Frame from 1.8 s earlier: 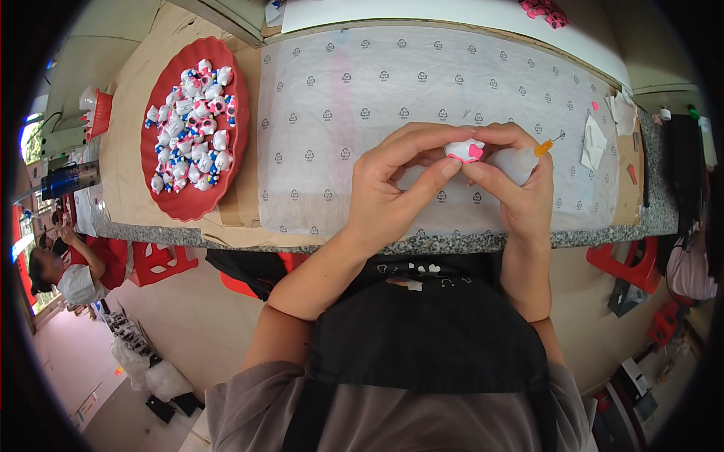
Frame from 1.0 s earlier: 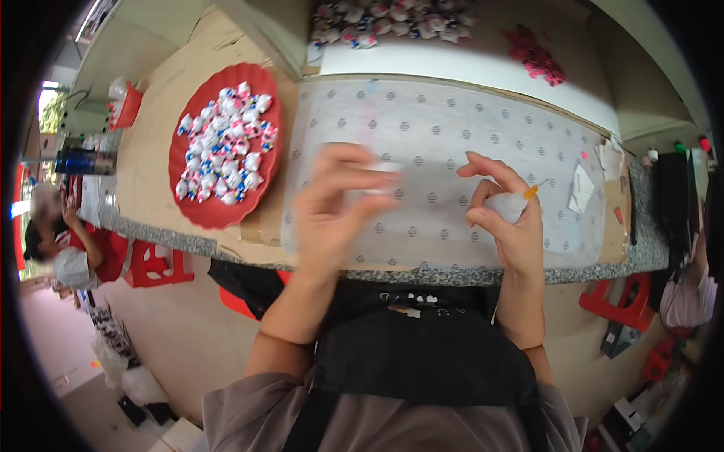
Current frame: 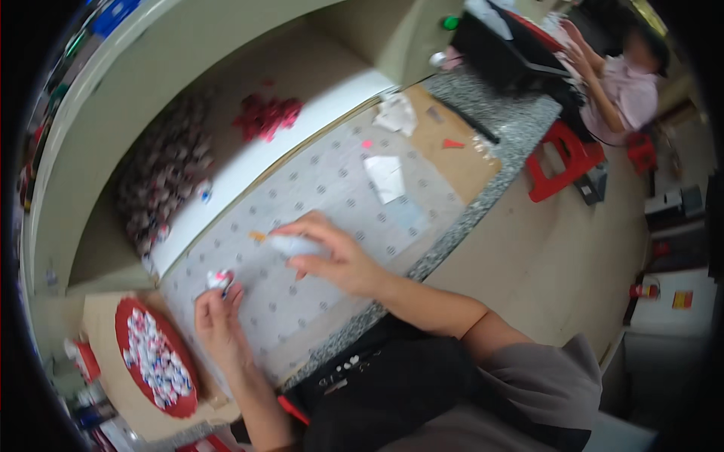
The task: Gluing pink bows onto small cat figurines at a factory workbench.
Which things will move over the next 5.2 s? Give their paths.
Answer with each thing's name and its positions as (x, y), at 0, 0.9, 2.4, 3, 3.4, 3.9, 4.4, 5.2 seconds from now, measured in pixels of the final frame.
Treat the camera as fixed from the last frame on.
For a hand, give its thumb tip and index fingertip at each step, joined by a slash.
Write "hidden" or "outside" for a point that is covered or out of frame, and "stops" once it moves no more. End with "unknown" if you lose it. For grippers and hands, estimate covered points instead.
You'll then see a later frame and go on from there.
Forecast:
glue bottle with orange nozzle: (294, 244) (303, 288) (301, 300) (302, 295) (301, 298) (299, 305) (325, 217) (307, 144)
white cat figurine: (221, 281) (251, 287) (256, 285) (258, 286) (258, 286) (261, 286) (245, 291) (247, 289)
left hand: (214, 293)/(216, 284) (261, 299)/(242, 272) (266, 297)/(248, 272) (269, 297)/(251, 272) (270, 298)/(250, 274) (277, 298)/(253, 276) (261, 300)/(237, 278) (261, 301)/(238, 277)
right hand: (298, 261)/(281, 232) (297, 311)/(304, 269) (296, 318)/(293, 289) (297, 314)/(296, 283) (295, 315)/(293, 286) (292, 323)/(288, 296) (315, 236)/(309, 197) (302, 149)/(296, 138)

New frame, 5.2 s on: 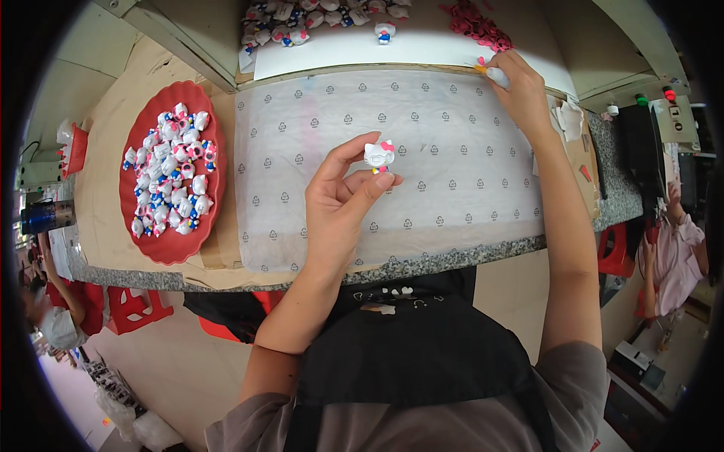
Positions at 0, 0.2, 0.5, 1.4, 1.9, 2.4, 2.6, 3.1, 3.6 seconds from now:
glue bottle with orange nozzle: (497, 76) (519, 123) (454, 186) (468, 179) (462, 179) (460, 192) (457, 190) (396, 182) (434, 135)
white cat figurine: (379, 156) (389, 164) (408, 175) (410, 175) (414, 184) (422, 192) (415, 189) (387, 182) (318, 147)
tiny pink sunglasses piece: (481, 61) (463, 113) (452, 129) (412, 183) (414, 194) hidden hidden hidden hidden
left hand: (389, 178)/(374, 138) (397, 186)/(385, 146) (413, 198)/(403, 153) (413, 195)/(410, 159) (413, 200)/(413, 169) (414, 204)/(419, 177) (410, 199)/(415, 175) (386, 192)/(385, 165) (307, 150)/(311, 122)
right hand: (487, 76)/(491, 64) (477, 121)/(479, 109) (427, 178)/(420, 157) (428, 182)/(435, 177) (424, 196)/(427, 164) (421, 207)/(422, 175) (417, 204)/(419, 176) (400, 199)/(401, 173) (453, 165)/(459, 142)

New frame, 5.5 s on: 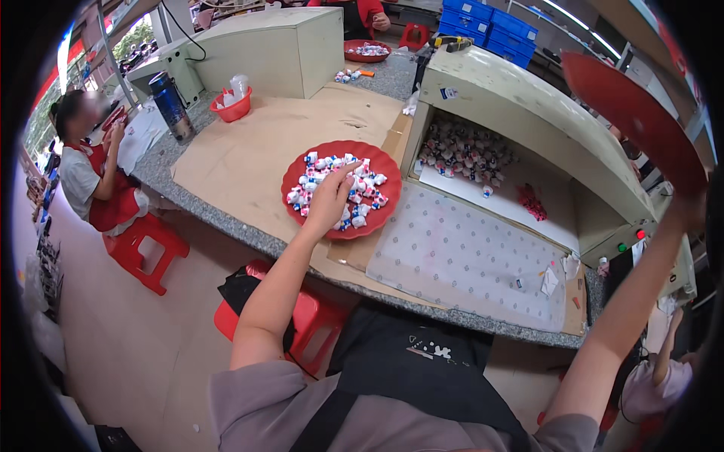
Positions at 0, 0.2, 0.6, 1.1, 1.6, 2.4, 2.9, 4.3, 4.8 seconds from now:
glue bottle with orange nozzle: (524, 282) (524, 282) (524, 282) (524, 282) (524, 282) (524, 282) (512, 269) (517, 259) (517, 268)
white cat figurine: (488, 191) (488, 191) (488, 191) (488, 191) (488, 191) (483, 190) (453, 234) (450, 245) (465, 250)
red scalloped tray: hidden (545, 14) outside outside hidden hidden hidden hidden hidden
left hand: (351, 180)/(356, 171) (344, 178)/(351, 173) (288, 145)/(295, 137) (306, 165)/(309, 147) (303, 150)/(306, 137) (479, 192)/(483, 182) (468, 240)/(469, 225) (461, 252)/(458, 231) (473, 254)/(472, 235)

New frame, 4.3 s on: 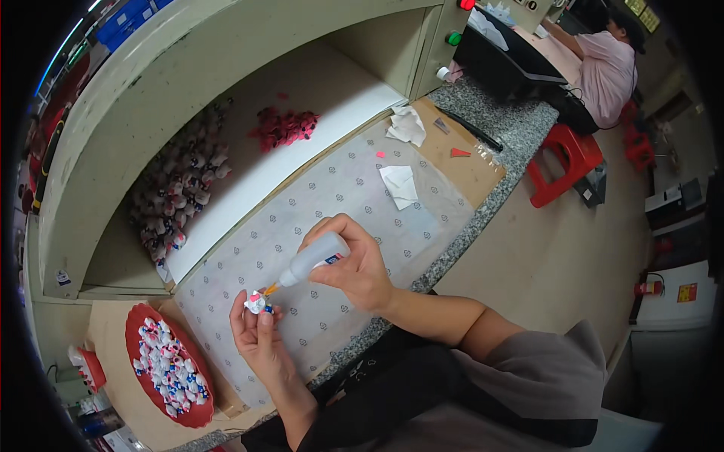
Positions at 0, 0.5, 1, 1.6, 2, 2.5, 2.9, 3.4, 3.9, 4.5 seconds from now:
glue bottle with orange nozzle: (316, 258) (329, 266) (326, 279) (329, 282) (332, 289) (325, 249) (318, 246) (320, 220) (333, 238) (330, 269)
white cat figurine: (258, 303) (247, 301) (247, 303) (248, 306) (253, 308) (215, 316) hidden (230, 292) (238, 299) (241, 298)
left hand: (267, 312)/(244, 289) (275, 301)/(255, 277) unknown
right hand: (314, 276)/(318, 243) (312, 288)/(323, 250) (308, 305)/(315, 267) (311, 308)/(317, 275) (313, 314)/(318, 282) (315, 275)/(323, 244) (320, 263)/(309, 241) (315, 240)/(313, 216) (323, 265)/(322, 233) (310, 297)/(315, 260)

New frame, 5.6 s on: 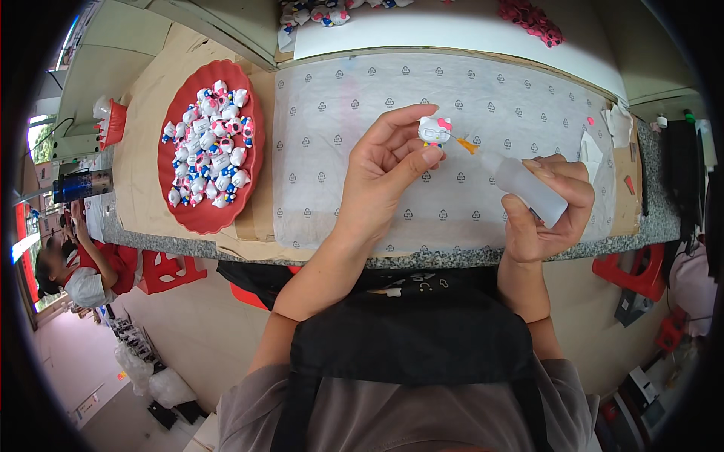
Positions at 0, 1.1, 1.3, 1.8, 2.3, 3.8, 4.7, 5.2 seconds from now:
glue bottle with orange nozzle: (526, 188) (561, 174) (582, 97) (490, 11) (538, 68) (497, 136) (522, 159) (520, 167)
white cat figurine: (434, 131) (423, 128) (424, 133) (404, 130) (399, 122) (379, 114) (430, 128) (433, 128)
tiny pink sunglasses piece: hidden hidden hidden hidden (521, 67) (454, 138) (474, 141) (474, 149)
left hand: (440, 153)/(431, 111) (429, 150)/(420, 106) (429, 152)/(422, 108) (411, 149)/(396, 105) (401, 142)/(386, 97) (387, 136)/(365, 89) (437, 147)/(428, 105) (435, 147)/(428, 107)
right hand: (495, 194)/(541, 173) (535, 180)/(575, 155) (570, 101)/(575, 78) (498, 12)/(496, 5) (512, 80)/(512, 64) (467, 146)/(468, 142) (476, 153)/(482, 144) (474, 158)/(482, 141)

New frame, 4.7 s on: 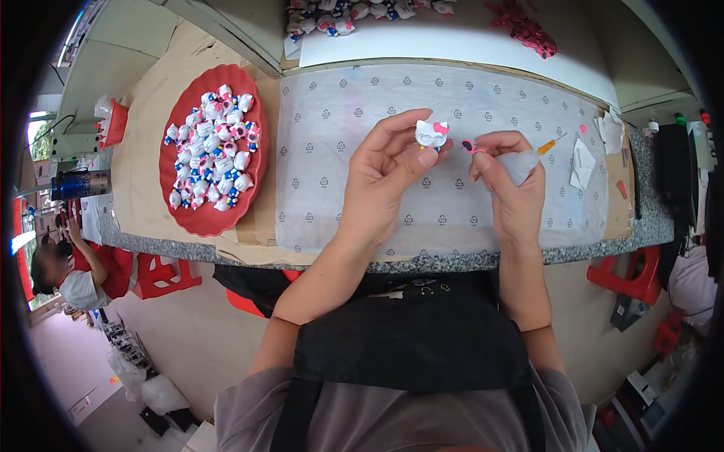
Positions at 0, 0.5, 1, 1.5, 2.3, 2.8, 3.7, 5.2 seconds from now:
glue bottle with orange nozzle: (518, 165) (516, 172) (513, 168) (509, 171) (477, 171) (468, 172) (473, 180) (504, 196)
white cat figurine: (431, 136) (434, 136) (448, 148) (453, 159) (434, 164) (430, 160) (433, 180) hidden
tiny pink sunglasses piece: (472, 148) (472, 156) (455, 164) hidden hidden hidden hidden hidden
left hand: (438, 154)/(429, 114) (435, 153)/(428, 116) (448, 170)/(445, 130) (452, 174)/(450, 139) (423, 175)/(421, 149) (422, 168)/(418, 141) (428, 188)/(420, 164) (456, 19)/(457, 4)
right hand: (474, 159)/(480, 151) (472, 165)/(480, 148) (469, 169)/(477, 160) (465, 173)/(478, 155) (445, 183)/(448, 162) (443, 179)/(448, 158) (442, 203)/(443, 177) (474, 198)/(473, 175)

